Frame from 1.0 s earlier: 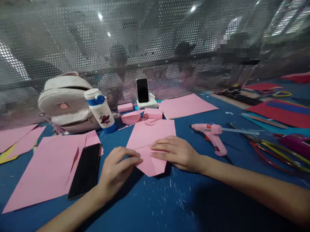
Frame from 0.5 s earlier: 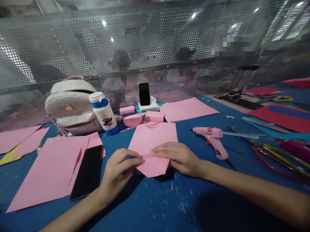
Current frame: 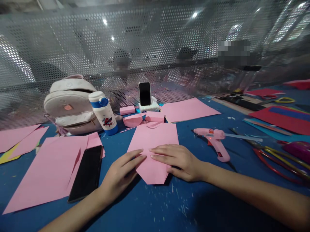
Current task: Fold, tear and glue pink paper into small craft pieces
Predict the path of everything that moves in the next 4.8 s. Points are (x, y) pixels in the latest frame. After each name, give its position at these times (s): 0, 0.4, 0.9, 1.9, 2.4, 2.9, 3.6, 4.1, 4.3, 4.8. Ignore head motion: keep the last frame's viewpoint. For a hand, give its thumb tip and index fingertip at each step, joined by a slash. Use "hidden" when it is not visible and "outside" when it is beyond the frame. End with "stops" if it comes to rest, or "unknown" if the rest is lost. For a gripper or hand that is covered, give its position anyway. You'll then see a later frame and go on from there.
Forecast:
left hand: (137, 166)/(146, 156) (143, 172)/(144, 153) (144, 178)/(151, 162) (145, 181)/(158, 168) (146, 182)/(158, 166) (146, 182)/(157, 166) (145, 178)/(157, 164) (146, 181)/(153, 158) (120, 160)/(118, 138) (113, 160)/(115, 143)
right hand: (165, 170)/(150, 157) (165, 160)/(150, 156) (165, 160)/(152, 144) (161, 149)/(150, 140) (161, 149)/(153, 146) (162, 150)/(153, 146) (166, 150)/(154, 145) (163, 152)/(154, 145) (162, 153)/(153, 146) (161, 153)/(153, 146)

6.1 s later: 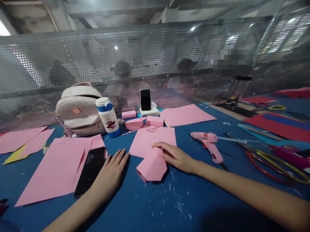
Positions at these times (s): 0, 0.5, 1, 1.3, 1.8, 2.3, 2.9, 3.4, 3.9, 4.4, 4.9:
folded pink paper piece: (153, 166) (153, 167) (153, 165) (159, 165) (158, 170) (156, 169) (157, 168) (157, 169) (153, 163) (157, 163) (158, 166)
left hand: (116, 166)/(129, 154) (129, 167)/(138, 154) (144, 174)/(142, 149) (158, 179)/(148, 142) (155, 192)/(147, 140) (155, 192)/(144, 140) (156, 193)/(147, 142) (156, 196)/(149, 143) (151, 169)/(148, 140) (149, 157)/(156, 151) (149, 155)/(151, 163)
right hand: (160, 154)/(152, 147) (160, 160)/(151, 147) (162, 150)/(156, 146) (163, 147)/(158, 148) (161, 153)/(155, 151) (161, 157)/(154, 148) (163, 157)/(157, 153) (165, 163)/(161, 165) (163, 154)/(161, 154) (163, 151)/(160, 152) (160, 150)/(162, 153)

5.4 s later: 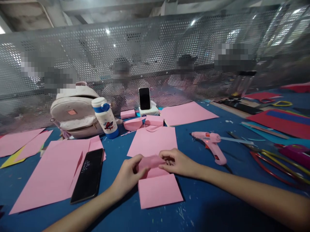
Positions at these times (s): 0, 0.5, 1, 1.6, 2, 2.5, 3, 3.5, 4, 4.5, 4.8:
folded pink paper piece: (158, 184) (159, 188) (159, 189) (159, 191) (160, 191) (160, 190) (158, 188) (146, 163) (150, 164) (148, 163) (147, 168)
left hand: (148, 167)/(145, 170) (148, 170)/(145, 173) (147, 171)/(148, 175) (144, 175)/(154, 174) (139, 177)/(146, 177) (138, 179)/(135, 186) (145, 172)/(151, 173) (132, 161)/(144, 156) (143, 178)/(146, 163) (139, 178)/(147, 161) (143, 189)/(150, 163)
right hand: (159, 167)/(165, 165) (157, 169)/(163, 168) (158, 169)/(158, 169) (163, 172)/(156, 174) (169, 173)/(161, 171) (170, 171)/(168, 172) (163, 168)/(165, 168) (162, 158)/(157, 151) (161, 162)/(157, 151) (163, 156)/(158, 151) (163, 159)/(157, 156)

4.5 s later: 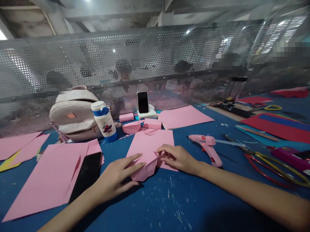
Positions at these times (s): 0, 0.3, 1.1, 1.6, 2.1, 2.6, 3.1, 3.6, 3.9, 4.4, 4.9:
folded pink paper piece: (146, 166) (146, 171) (151, 172) (151, 175) (151, 176) (152, 176) (151, 177) (151, 177) (151, 177) (152, 180) (152, 183)
left hand: (137, 181)/(145, 164) (141, 193)/(148, 166) (153, 196)/(140, 145) (154, 205)/(142, 147) (153, 202)/(140, 146) (154, 204)/(142, 148) (159, 212)/(143, 148) (159, 208)/(141, 147) (159, 207)/(141, 147) (162, 215)/(158, 158) (162, 212)/(162, 169)
right hand: (161, 158)/(156, 154) (161, 162)/(155, 159) (155, 160)/(160, 165) (155, 163)/(158, 169) (154, 164)/(158, 169) (155, 162)/(158, 168) (155, 164)/(156, 169) (154, 165)/(157, 170) (154, 165)/(158, 171) (156, 165)/(153, 167) (155, 168)/(155, 168)

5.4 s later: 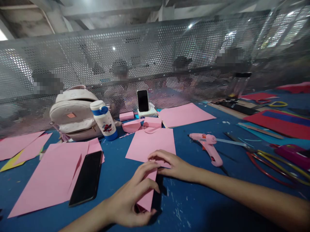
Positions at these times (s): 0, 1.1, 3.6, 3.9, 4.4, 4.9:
folded pink paper piece: (148, 189) (148, 156) (142, 168) (144, 169) (117, 146) (120, 157)
left hand: (155, 212)/(161, 194) (138, 175)/(154, 166) (140, 194)/(145, 178) (135, 168)/(139, 157) (115, 144)/(121, 138) unknown
right hand: (155, 173)/(149, 160) (156, 165)/(152, 159) (157, 163)/(152, 157) (159, 159)/(152, 156) (159, 160)/(153, 154) (161, 167)/(153, 165)

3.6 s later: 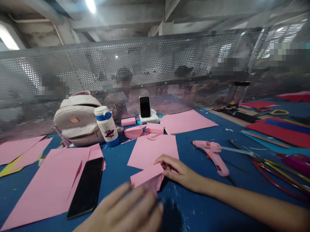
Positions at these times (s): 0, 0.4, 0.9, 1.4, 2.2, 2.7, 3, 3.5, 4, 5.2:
folded pink paper piece: (148, 178) (150, 179) (122, 153) (124, 165) (124, 165) (124, 165) (124, 165) (124, 165) (130, 160) (113, 147)
flat pink paper sheet: (154, 149) (154, 149) (154, 149) hidden hidden (162, 155) (159, 164) (173, 220) (178, 220) (182, 231)
left hand: (143, 206)/(149, 188) (137, 177)/(141, 165) (116, 150)/(123, 144) unknown
right hand: (161, 172)/(154, 166) (163, 167)/(155, 164) (163, 169)/(156, 162) (165, 177)/(156, 174) (165, 181)/(155, 180) (165, 181)/(157, 185) (167, 178)/(158, 182) (167, 164)/(164, 160) (162, 169)/(162, 171) (162, 171)/(158, 171)

